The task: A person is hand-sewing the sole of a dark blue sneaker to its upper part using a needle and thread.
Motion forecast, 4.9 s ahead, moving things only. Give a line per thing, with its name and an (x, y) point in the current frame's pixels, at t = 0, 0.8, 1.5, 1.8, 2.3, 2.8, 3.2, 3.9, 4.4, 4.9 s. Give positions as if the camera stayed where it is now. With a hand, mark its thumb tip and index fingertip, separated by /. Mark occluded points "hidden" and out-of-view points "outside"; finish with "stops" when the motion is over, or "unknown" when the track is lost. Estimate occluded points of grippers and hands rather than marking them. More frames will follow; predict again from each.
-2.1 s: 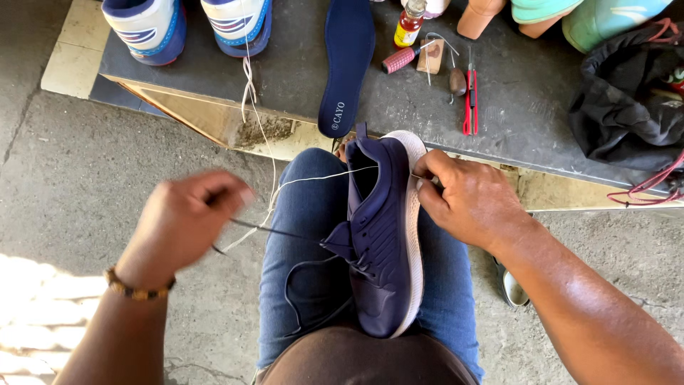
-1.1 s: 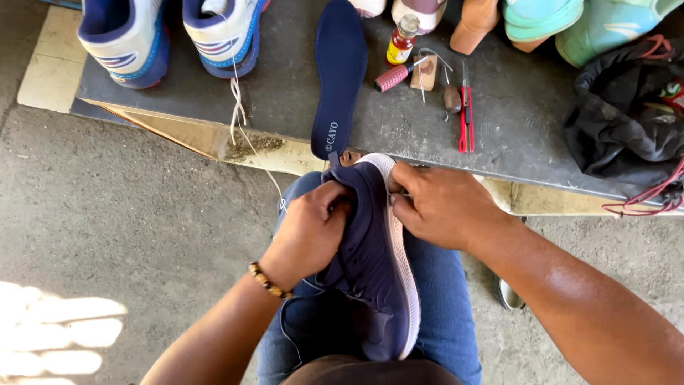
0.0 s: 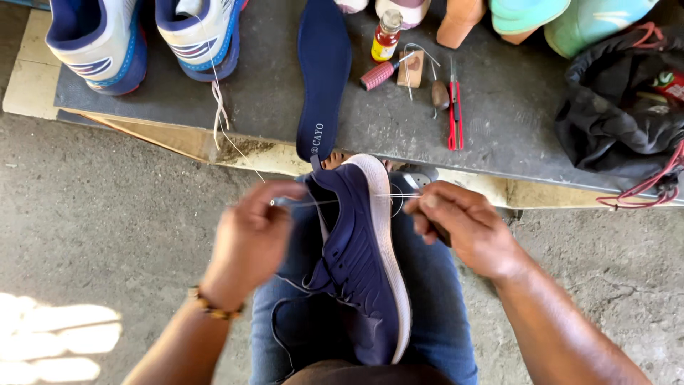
sewing awl with hooked needle: (426, 207) (409, 201) (400, 195) (404, 192) (462, 209) (424, 211) (403, 212) (412, 218) (433, 211) (401, 219)
white sewing thread: (305, 203) (300, 201) (299, 204) (299, 204) (307, 215) (458, 193) (385, 200) (390, 225) (396, 218) (314, 218)
left hand: (283, 216)/(307, 195) (298, 215)/(298, 190) (288, 211)/(286, 209) (285, 211)/(284, 208) (284, 218)/(268, 234) (355, 241)/(333, 234) (347, 246)/(331, 237) (329, 237)/(319, 222) (321, 237)/(316, 235) (310, 231)/(300, 227)
right hand: (426, 201)/(408, 215) (408, 202)/(397, 198) (412, 201)/(403, 196) (417, 197)/(408, 194) (466, 220)/(445, 207) (638, 266)/(628, 251) (392, 229)/(391, 200) (409, 225)/(414, 222) (428, 228)/(428, 249) (372, 234)/(405, 228)

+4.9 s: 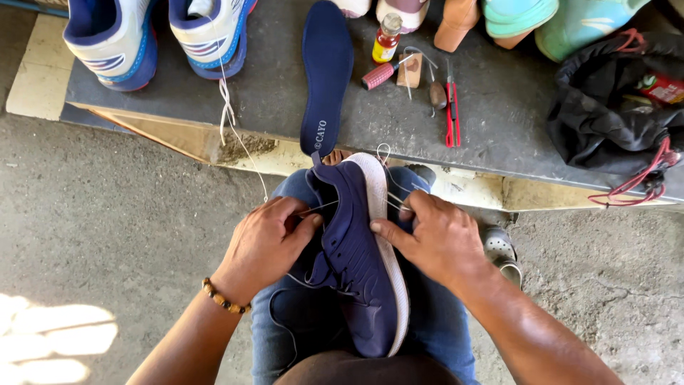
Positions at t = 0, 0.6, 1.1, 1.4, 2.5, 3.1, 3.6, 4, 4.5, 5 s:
sewing awl with hooked needle: (404, 209) (459, 190) (409, 210) (409, 224) (401, 220) (399, 220) (397, 221) (398, 217) (399, 211) (399, 209)
white sewing thread: (321, 206) (313, 192) (278, 201) stops
left hand: (317, 219)/(306, 217) (313, 200)/(296, 198) (360, 224)/(342, 211) (358, 223)/(349, 218) (353, 226)/(352, 219) (351, 222)/(351, 212) (350, 224)/(352, 212) (347, 227)/(352, 211) stops
right hand: (377, 223)/(408, 218) (424, 199)/(432, 184) (416, 222)/(397, 208) (407, 231)/(391, 204) (405, 228)/(386, 206) (404, 226)/(385, 205) (403, 227)/(384, 206) (404, 226)/(384, 203) (404, 219)/(383, 197) (406, 214)/(384, 197)

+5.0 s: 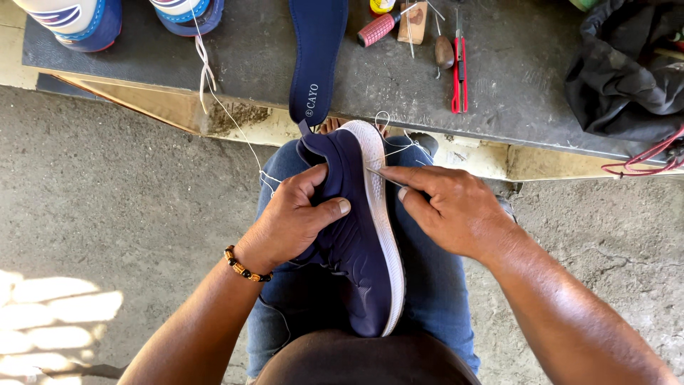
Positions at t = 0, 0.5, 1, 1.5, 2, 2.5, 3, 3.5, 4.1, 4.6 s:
sewing awl with hooked needle: (398, 185) (377, 171) (375, 168) (378, 179) (384, 166) (410, 163) (412, 172) (398, 164) (402, 188) (418, 188)
white sewing thread: (265, 176) (265, 176) (265, 176) (282, 189) (255, 182) (263, 168) (321, 178) (301, 172) (306, 173) (325, 169)
left hand: (341, 207)/(349, 183) (346, 210)/(352, 189) (351, 205)/(355, 178) (265, 203)/(268, 199) (332, 179)/(342, 164) (337, 176)/(342, 155) (308, 169)/(315, 157) (269, 168)/(273, 157) (315, 174)/(312, 159) (332, 189)/(321, 165)
right hand: (406, 190)/(381, 171) (391, 177)/(388, 178) (376, 177)/(384, 171) (379, 181)/(395, 177) (382, 179)/(395, 166) (374, 188)/(408, 179) (413, 168)/(398, 186) (408, 169)/(396, 161) (405, 190)/(396, 185) (406, 195)/(403, 191)

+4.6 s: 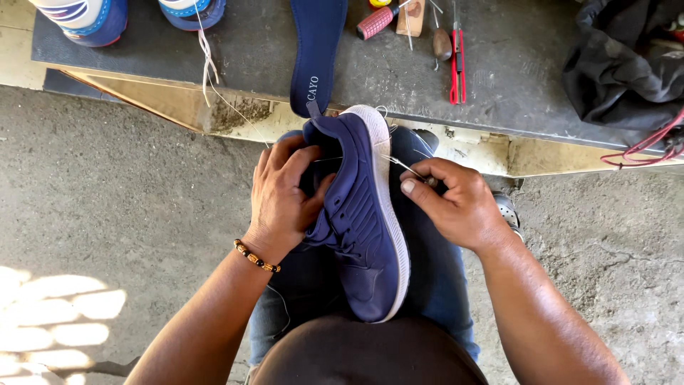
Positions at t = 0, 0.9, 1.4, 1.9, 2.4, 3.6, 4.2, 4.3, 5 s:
sewing awl with hooked needle: (417, 175) (419, 196) (416, 183) (416, 178) (412, 189) (417, 187) (412, 197) (410, 198) (411, 180)
white sewing thread: (326, 159) (316, 165) (263, 172) stops
left hand: (333, 178)/(321, 155) (353, 167)/(332, 149) (362, 181)/(346, 151) (352, 182)/(342, 164) (355, 188)/(345, 170) (358, 181)/(345, 170) (367, 196)/(357, 185) (363, 190)/(352, 180) (359, 188)/(355, 181)
right hand: (404, 183)/(402, 179) (414, 203)/(408, 210) (410, 191)/(401, 187) (418, 189)/(405, 183) (421, 198)/(410, 185) (403, 190)/(404, 188) (396, 205)/(400, 195) (394, 201)/(395, 188) (405, 187)/(399, 176)

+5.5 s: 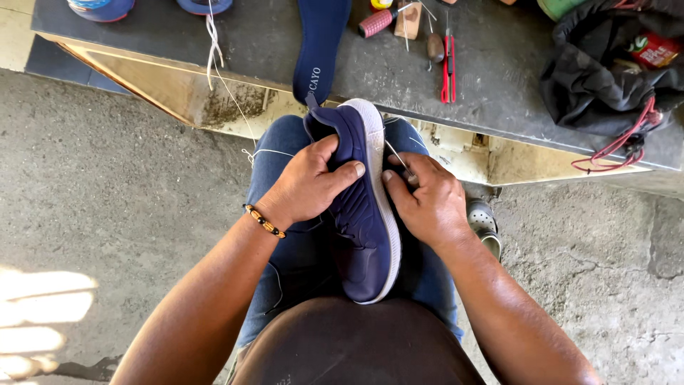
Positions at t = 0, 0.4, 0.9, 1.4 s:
sewing awl with hooked needle: (406, 170) (395, 150) (403, 157) (403, 173)
right hand: (388, 171)/(392, 155) (384, 154)/(385, 135) (410, 167)/(395, 155) (400, 179)/(391, 163)

